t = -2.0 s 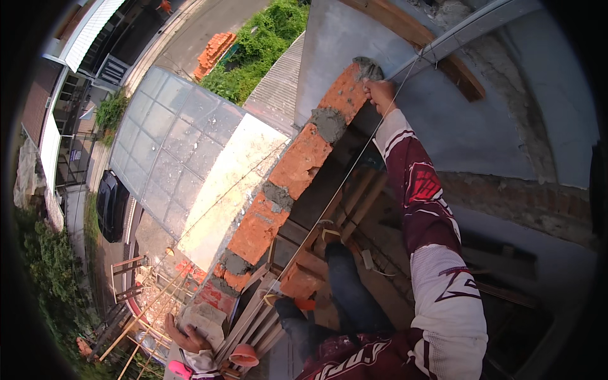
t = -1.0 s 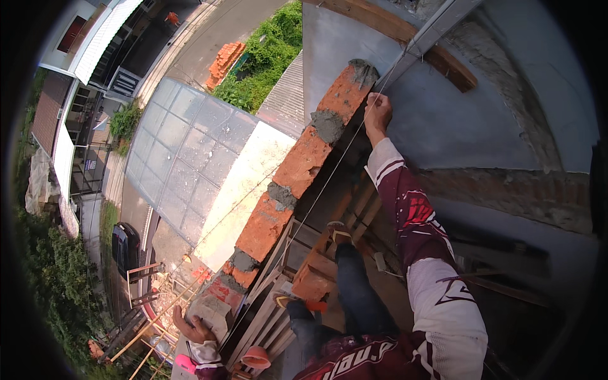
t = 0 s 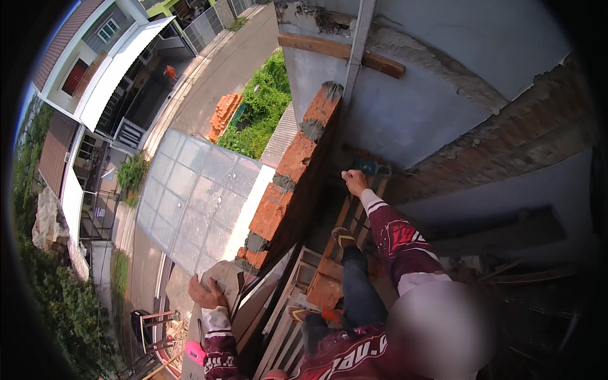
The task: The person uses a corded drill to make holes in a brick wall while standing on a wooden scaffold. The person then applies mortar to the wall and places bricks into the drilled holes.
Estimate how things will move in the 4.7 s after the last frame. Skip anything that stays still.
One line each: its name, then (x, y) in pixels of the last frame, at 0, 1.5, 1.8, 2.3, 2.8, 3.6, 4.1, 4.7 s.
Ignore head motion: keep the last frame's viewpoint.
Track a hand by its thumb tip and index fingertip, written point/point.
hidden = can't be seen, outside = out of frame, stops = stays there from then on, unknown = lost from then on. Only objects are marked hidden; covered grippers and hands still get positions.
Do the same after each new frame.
left hand: (210, 278)/(195, 275) (208, 293)/(193, 291) (211, 285)/(196, 282) (210, 292)/(196, 289) stops
right hand: (341, 175)/(345, 179) (333, 97)/(335, 102) (346, 96)/(349, 98) (340, 96)/(343, 101) (339, 101)/(343, 104) (337, 94)/(337, 98) (333, 97)/(333, 101) (332, 96)/(333, 100)

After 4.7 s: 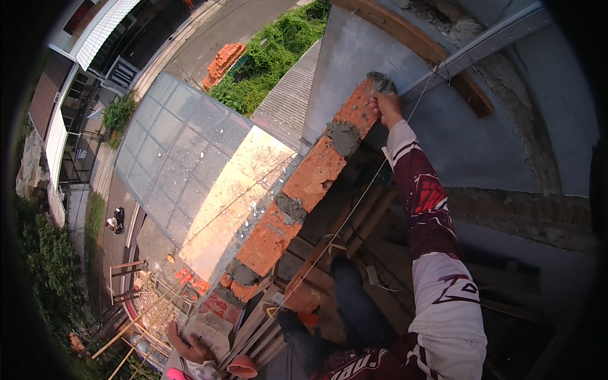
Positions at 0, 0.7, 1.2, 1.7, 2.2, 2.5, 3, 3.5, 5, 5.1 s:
left hand: (189, 334)/(171, 324) (188, 333)/(172, 323) (188, 332)/(172, 322) (189, 333)/(173, 323) (185, 331)/(168, 321) (189, 324)/(171, 315) (178, 312)/(165, 302) (273, 362)/(268, 354) (269, 352)/(271, 350) (271, 358)/(272, 355)
right hand: (372, 90)/(372, 96) (378, 92)/(377, 98) (378, 92)/(380, 98) (376, 93)/(377, 98) (378, 100)/(375, 105) (337, 258)/(345, 248) (338, 315)/(348, 300) (332, 317)/(347, 305) (207, 309)/(177, 287) (209, 314)/(180, 293)

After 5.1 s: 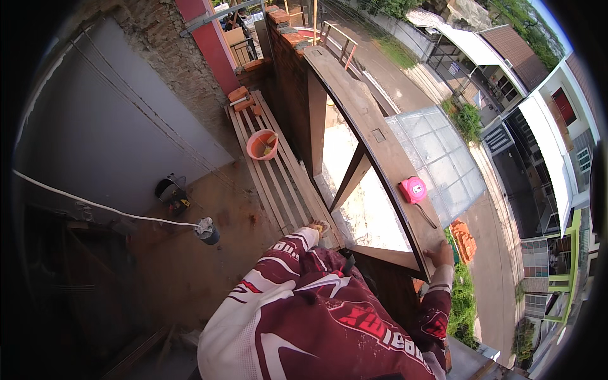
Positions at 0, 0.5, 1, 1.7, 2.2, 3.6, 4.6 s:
left hand: (320, 233)/(315, 231) (299, 278)/(291, 275) (287, 273)/(281, 269) (263, 216)/(257, 218) (246, 231)/(242, 233) (220, 175)/(216, 179) (233, 99)/(229, 102)
right hand: (425, 253)/(445, 242) (422, 247)/(440, 239) (425, 254)/(445, 242) (435, 281)/(457, 261) (435, 279)/(456, 260) (355, 91)/(368, 89) (363, 72)/(376, 74)

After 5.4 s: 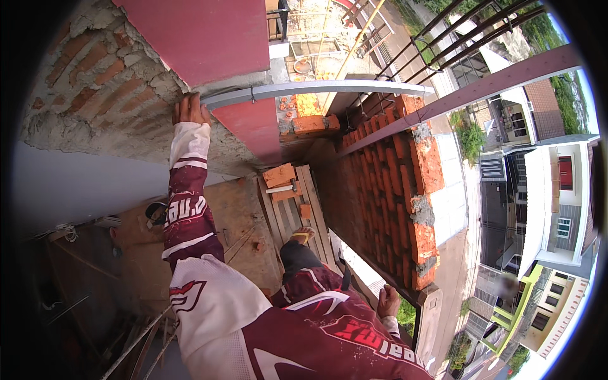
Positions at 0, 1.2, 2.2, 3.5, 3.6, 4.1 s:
left hand: (201, 106)/(198, 93) (197, 104)/(197, 94) (198, 104)/(201, 94) (357, 279)/(353, 273) (364, 282)/(362, 276) outside
right hand: (381, 290)/(384, 287) (386, 293)/(391, 288) (377, 300)/(381, 296) (347, 325)/(340, 328) (348, 325)/(341, 328) (360, 324)/(354, 326)

